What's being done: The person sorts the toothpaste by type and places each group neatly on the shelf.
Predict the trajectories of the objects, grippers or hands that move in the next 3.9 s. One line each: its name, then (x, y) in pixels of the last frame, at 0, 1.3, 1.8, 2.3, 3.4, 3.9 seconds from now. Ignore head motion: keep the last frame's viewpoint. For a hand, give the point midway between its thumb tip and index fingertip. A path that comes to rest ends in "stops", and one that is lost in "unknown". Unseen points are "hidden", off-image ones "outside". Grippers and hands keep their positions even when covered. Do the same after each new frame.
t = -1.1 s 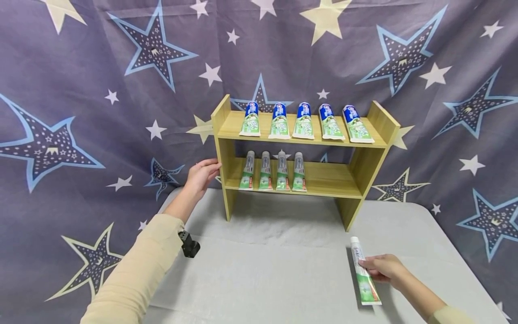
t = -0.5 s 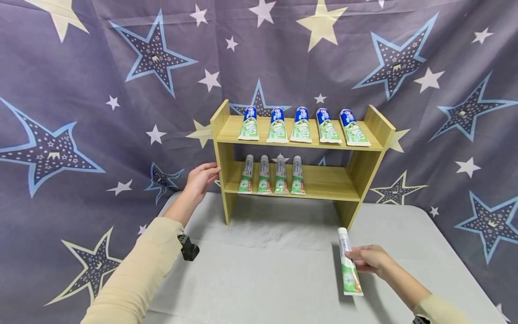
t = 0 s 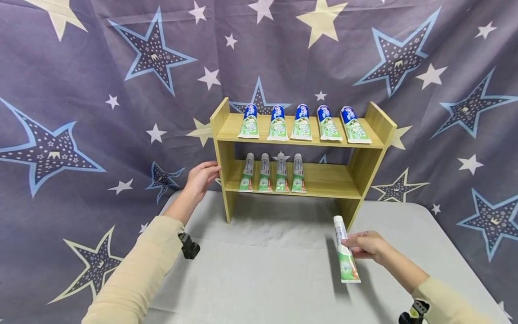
white and green toothpaste tube: (345, 250) (343, 219) (336, 208) (328, 195) (319, 175) hidden
right hand: (337, 243) (333, 211) (327, 200) (322, 188) (317, 169) unknown

